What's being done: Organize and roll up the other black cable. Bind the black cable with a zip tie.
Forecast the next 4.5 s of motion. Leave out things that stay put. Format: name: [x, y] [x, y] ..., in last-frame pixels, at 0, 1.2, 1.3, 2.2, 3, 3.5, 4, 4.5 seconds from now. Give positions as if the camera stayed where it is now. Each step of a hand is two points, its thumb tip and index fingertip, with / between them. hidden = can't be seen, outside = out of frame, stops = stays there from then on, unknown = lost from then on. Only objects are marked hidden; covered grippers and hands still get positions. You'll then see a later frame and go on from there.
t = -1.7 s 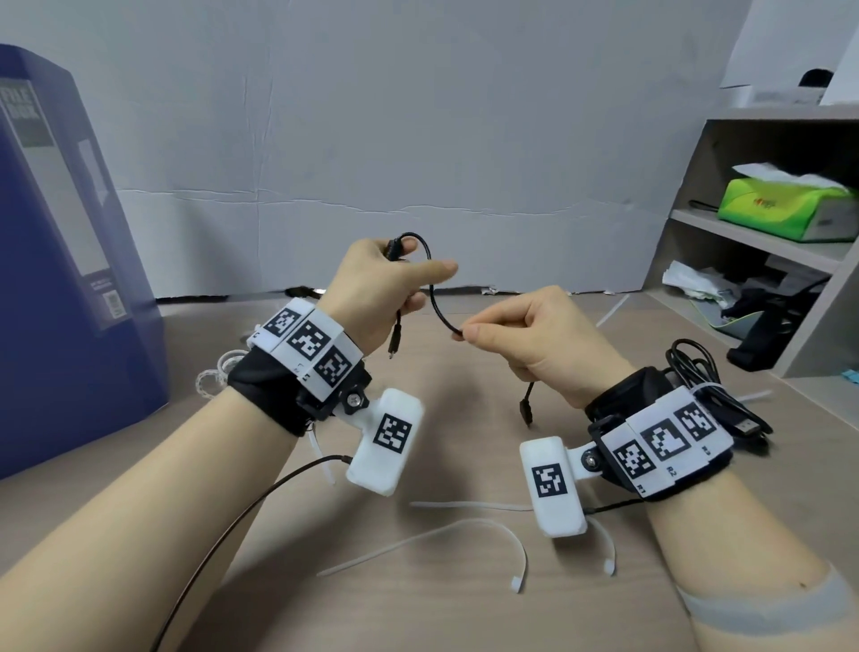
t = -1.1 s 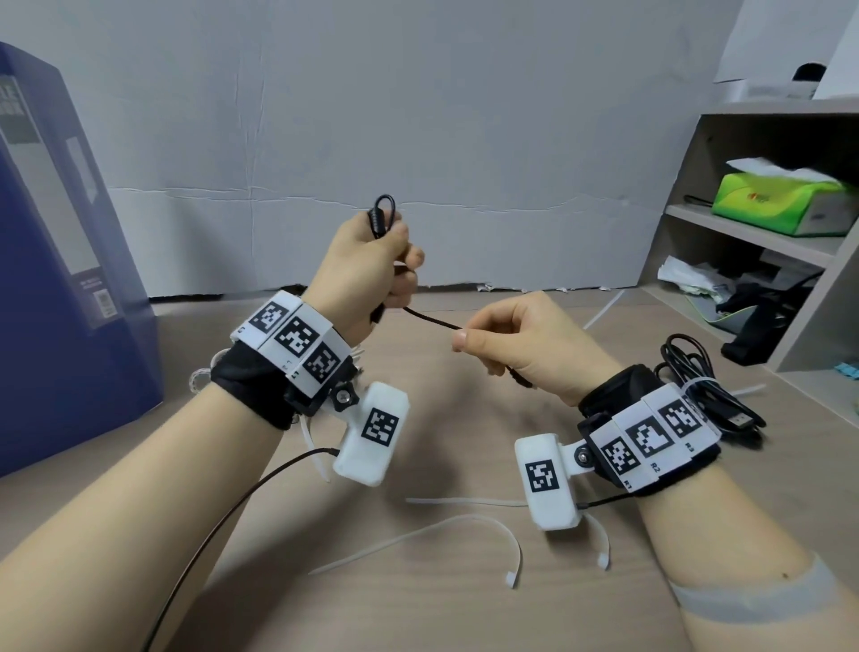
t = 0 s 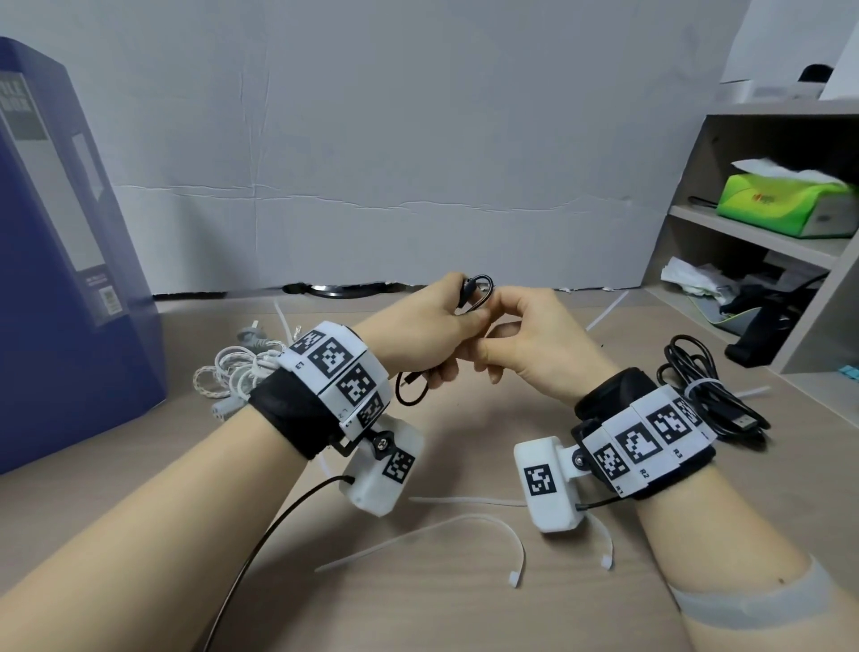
short black USB cable: [450, 329] [391, 250] [393, 245] [412, 264] [452, 294] [436, 316] [446, 334] [466, 349]
white zip tie: [514, 503] [514, 503] [514, 503] [516, 288] [486, 288] [492, 305] [522, 319] [512, 362]
left hand: [489, 308]/[477, 313] [416, 200]/[409, 230] [419, 191]/[407, 228] [434, 263]/[435, 252] [471, 256]/[468, 278] [448, 286]/[453, 301] [461, 306]/[479, 216] [489, 326]/[495, 231]
right hand: [465, 350]/[480, 334] [436, 451]/[455, 436] [451, 476]/[470, 452] [509, 306]/[500, 310] [514, 293]/[513, 295] [505, 289]/[496, 277] [485, 282]/[490, 255] [505, 307]/[465, 292]

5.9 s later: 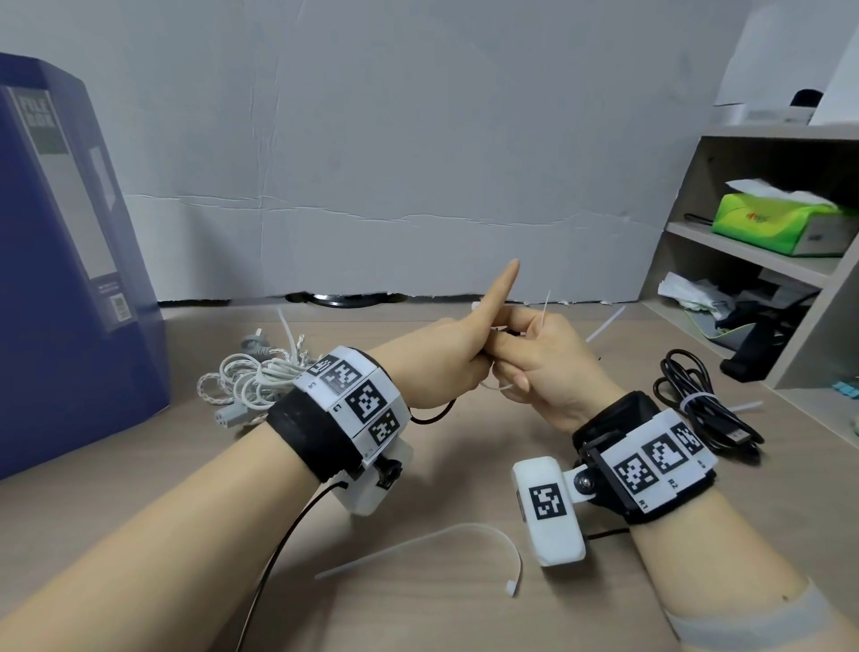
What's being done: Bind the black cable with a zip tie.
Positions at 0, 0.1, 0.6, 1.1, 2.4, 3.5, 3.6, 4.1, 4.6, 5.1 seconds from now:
short black USB cable: [454, 383] [454, 383] [459, 345] [455, 335] [463, 335] [455, 354] [456, 352] [457, 351] [453, 356] [455, 344]
white zip tie: [503, 380] [501, 379] [505, 355] [485, 335] [485, 353] [490, 336] [490, 336] [488, 319] [485, 330] [486, 340]
left hand: [475, 354]/[516, 261] [474, 349]/[512, 253] [476, 321]/[505, 293] [462, 325]/[476, 325] [482, 294]/[473, 332] [481, 303]/[478, 336] [478, 303]/[476, 336] [480, 308]/[477, 337] [476, 316]/[491, 339] [475, 323]/[480, 349]
right hand: [477, 333]/[473, 336] [479, 326]/[478, 335] [496, 297]/[492, 293] [520, 273]/[507, 321] [491, 314]/[486, 336] [484, 308]/[482, 330] [484, 309]/[482, 330] [485, 312]/[482, 331] [477, 315]/[494, 332] [491, 333]/[494, 355]

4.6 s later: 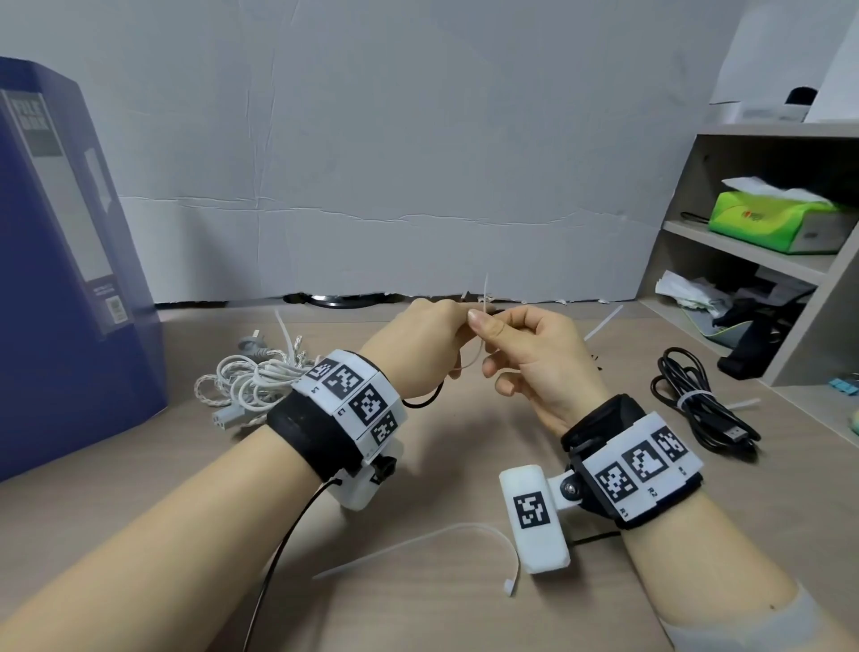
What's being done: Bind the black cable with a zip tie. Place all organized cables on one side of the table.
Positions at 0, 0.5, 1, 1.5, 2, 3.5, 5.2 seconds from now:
short black USB cable: [450, 356] [452, 344] [430, 342] [429, 319] [447, 319] [430, 301] [442, 292]
white zip tie: [482, 329] [482, 340] [479, 324] [469, 315] [471, 333] [455, 332] [472, 225]
small coiled black cable: hidden hidden hidden hidden [589, 361] [589, 361] [512, 309]
left hand: [473, 315]/[488, 339] [472, 323]/[477, 349] [425, 321]/[439, 338] [421, 313]/[440, 280] [479, 319]/[475, 284] [433, 301]/[452, 280] [433, 291]/[438, 292]
right hand: [473, 314]/[490, 331] [488, 333]/[491, 355] [520, 316]/[514, 341] [497, 329]/[487, 345] [474, 337]/[469, 356] [464, 337]/[462, 364] [509, 327]/[526, 324]

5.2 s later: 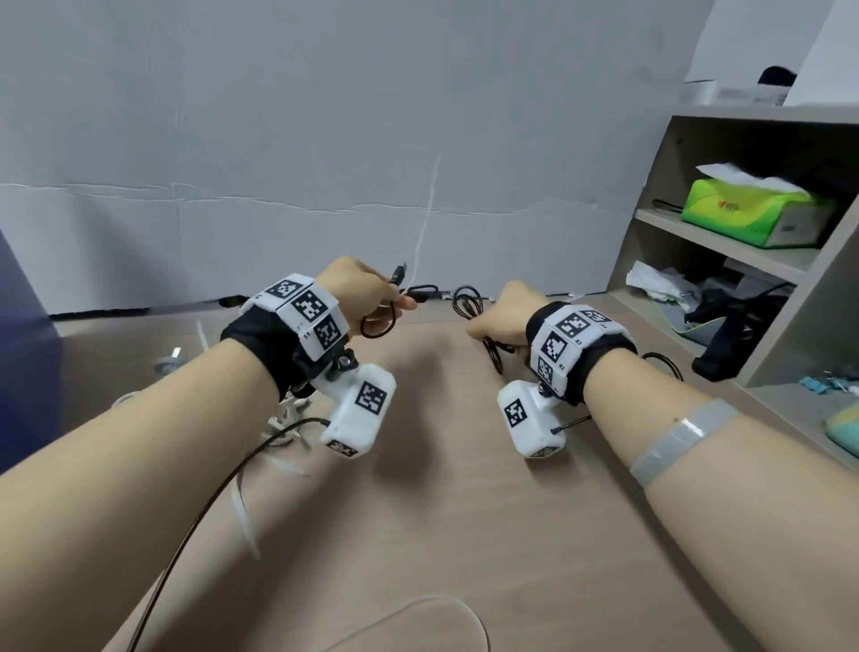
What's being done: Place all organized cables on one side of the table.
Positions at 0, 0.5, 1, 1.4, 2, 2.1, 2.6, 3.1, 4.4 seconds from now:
short black USB cable: [397, 300] [376, 308] [357, 317] [357, 305] stops
white zip tie: [424, 231] [386, 270] [352, 305] [298, 276] stops
small coiled black cable: [478, 320] [401, 301] [390, 314] stops
large bunch of white cables: [279, 423] [279, 423] [279, 423] [279, 423] [256, 399] [254, 382] [199, 388] [238, 373] [398, 341]
right hand: [475, 336]/[494, 333] [396, 313]/[412, 312] [408, 309]/[425, 316] [302, 405]/[307, 374] [277, 363]/[280, 359] [281, 331]/[289, 321] [230, 421]/[268, 455] [266, 386]/[284, 394] [477, 370]/[507, 379]

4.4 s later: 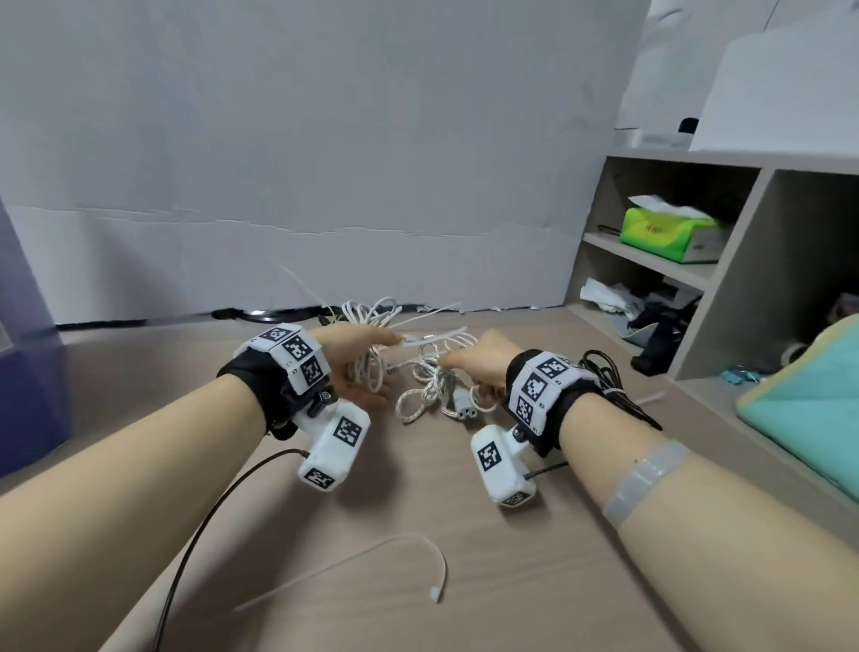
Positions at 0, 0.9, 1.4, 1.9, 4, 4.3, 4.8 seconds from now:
large bunch of white cables: [376, 343] [321, 271] [324, 302] [322, 303] [314, 315] [314, 315] [316, 308]
small coiled white cable: [440, 370] [455, 288] [405, 321] [382, 331] [385, 323] stops
thick coiled black cable: [613, 386] [613, 386] [613, 386] [613, 386] [595, 393] [530, 331] [434, 310]
left hand: [404, 346]/[386, 370] [367, 305]/[359, 281] [342, 345]/[317, 319] [342, 333]/[316, 323] [499, 427]/[468, 393] [426, 337]/[432, 337] [315, 320]/[283, 298]
right hand: [443, 363]/[467, 369] [450, 308]/[446, 304] [408, 308]/[405, 310] [385, 336]/[393, 337] [589, 415]/[608, 422] [526, 348]/[534, 358] [416, 326]/[429, 329]

